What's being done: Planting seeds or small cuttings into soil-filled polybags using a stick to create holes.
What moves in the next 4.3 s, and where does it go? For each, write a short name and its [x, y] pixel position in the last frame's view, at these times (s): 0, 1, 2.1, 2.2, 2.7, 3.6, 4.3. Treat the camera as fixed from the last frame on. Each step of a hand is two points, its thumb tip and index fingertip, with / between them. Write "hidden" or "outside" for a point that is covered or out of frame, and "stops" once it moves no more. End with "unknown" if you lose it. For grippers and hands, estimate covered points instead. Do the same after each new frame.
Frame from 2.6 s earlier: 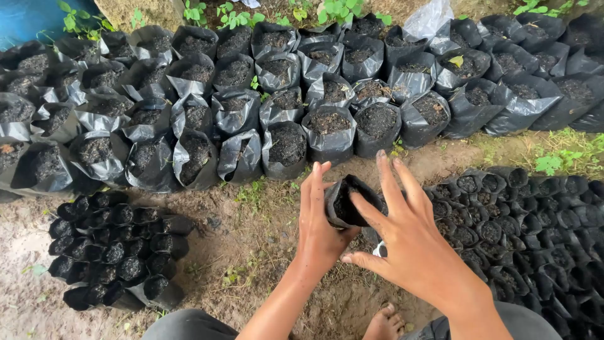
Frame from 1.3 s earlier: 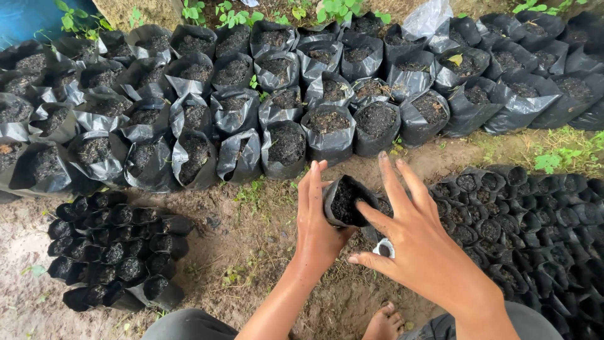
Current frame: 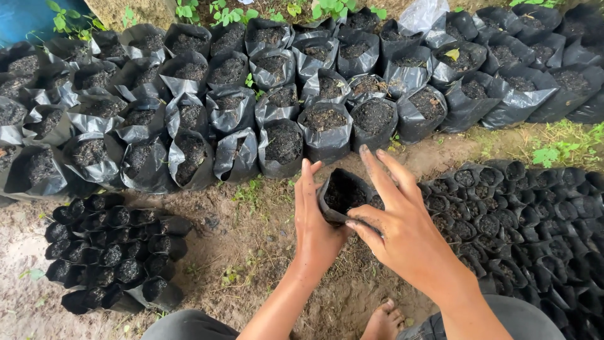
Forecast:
small black soil-filled polybag: [344, 196] [355, 211] [343, 204] [344, 203] [348, 206] [339, 201] [341, 205]
left hand: [352, 217]/[307, 162] [367, 247]/[327, 160] [356, 217]/[310, 161] [354, 217]/[311, 161] [357, 218]/[313, 162] [347, 216]/[304, 161] [357, 217]/[305, 162]
right hand: [352, 229]/[354, 222] [378, 239]/[371, 225] [348, 254]/[352, 191] [350, 255]/[350, 190] [344, 261]/[346, 201] [341, 265]/[349, 209] [347, 266]/[345, 198]

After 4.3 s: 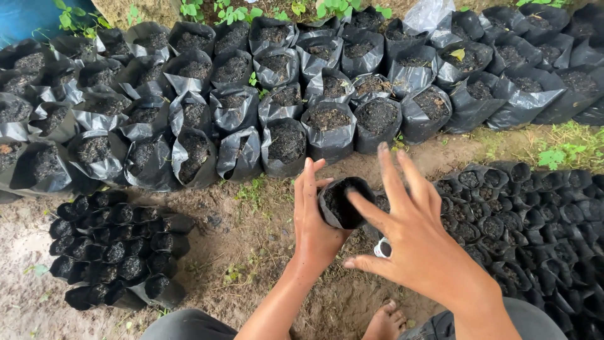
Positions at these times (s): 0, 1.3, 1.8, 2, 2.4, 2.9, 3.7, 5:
left hand: [361, 215]/[309, 160] [351, 213]/[312, 159] [359, 213]/[312, 159] [358, 209]/[315, 161] [357, 219]/[311, 158] [361, 216]/[316, 159] [367, 217]/[321, 159] [363, 223]/[323, 160]
right hand: [351, 265]/[349, 197] [346, 266]/[358, 216] [343, 265]/[349, 198] [335, 267]/[343, 200] [349, 260]/[354, 200] [352, 257]/[357, 201] [353, 260]/[352, 205] [347, 255]/[345, 196]

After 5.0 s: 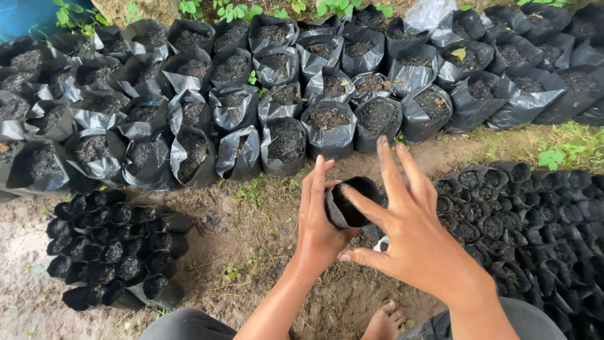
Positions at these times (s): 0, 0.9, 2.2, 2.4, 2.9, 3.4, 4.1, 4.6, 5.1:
left hand: [363, 223]/[322, 159] [352, 218]/[314, 157] [355, 222]/[319, 158] [352, 218]/[313, 158] [351, 212]/[312, 159] [353, 215]/[313, 159] [364, 218]/[321, 161] [366, 219]/[319, 160] [359, 215]/[314, 158]
right hand: [347, 255]/[345, 196] [350, 253]/[363, 194] [344, 250]/[355, 188] [348, 260]/[353, 207] [349, 250]/[364, 199] [345, 252]/[357, 191] [344, 256]/[350, 193] [340, 258]/[346, 194] [344, 266]/[346, 202]

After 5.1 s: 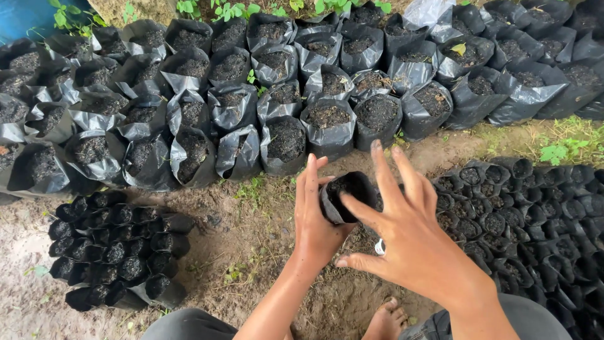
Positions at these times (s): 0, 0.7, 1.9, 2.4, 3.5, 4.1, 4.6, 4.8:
small black soil-filled polybag: [346, 197] [350, 200] [344, 196] [350, 193] [523, 248] [570, 315] outside outside
left hand: [358, 214]/[312, 157] [359, 214]/[317, 158] [357, 214]/[314, 156] [364, 213]/[321, 153] [540, 278]/[537, 194] outside [532, 319]/[564, 284] [519, 302]/[549, 278]
right hand: [343, 266]/[345, 201] [348, 260]/[347, 200] [353, 253]/[366, 195] [361, 258]/[359, 203] [502, 283]/[526, 243] [526, 314]/[572, 310] outside outside

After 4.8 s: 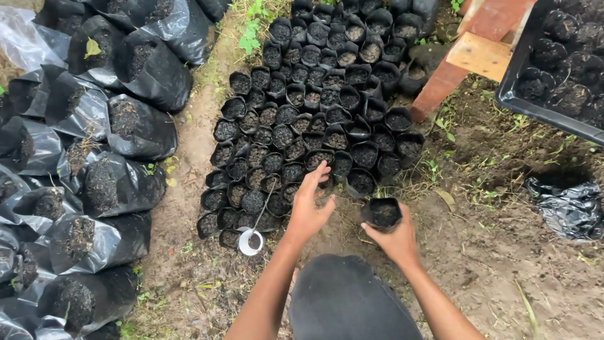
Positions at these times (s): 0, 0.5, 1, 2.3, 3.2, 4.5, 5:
small black soil-filled polybag: [382, 214] [358, 203] [349, 192] [347, 192] [348, 192] [327, 240] hidden
left hand: [331, 197]/[324, 159] [332, 202]/[328, 166] [329, 201]/[330, 164] [324, 197]/[330, 173] [324, 203]/[334, 179] [182, 335]/[160, 320] outside
right hand: [362, 224]/[390, 201] [340, 216]/[365, 198] [333, 202]/[360, 193] [335, 194]/[365, 194] [338, 200]/[359, 206] [239, 294]/[239, 281] outside

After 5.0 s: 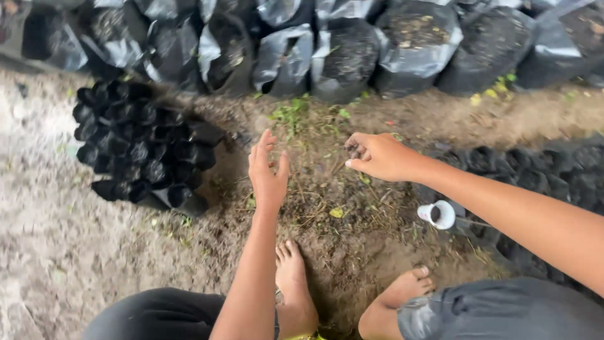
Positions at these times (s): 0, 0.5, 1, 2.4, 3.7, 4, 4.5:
small black soil-filled polybag: [182, 199] [182, 199] [224, 177] [366, 130] [430, 129] [433, 131] [436, 130]
thin wooden stick: [474, 222] [474, 222] [474, 222] [474, 222] [521, 173] stops
left hand: [281, 154]/[268, 131] [231, 190]/[210, 183] [235, 188]/[215, 187] [376, 146]/[352, 121] [425, 147]/[416, 112] [430, 150]/[419, 116] [429, 150]/[422, 114]
right hand: [350, 163]/[351, 145] [253, 180]/[248, 169] [241, 188]/[237, 181] [382, 142]/[378, 130] [476, 173]/[471, 166] [480, 171]/[469, 163] [477, 171]/[465, 161]

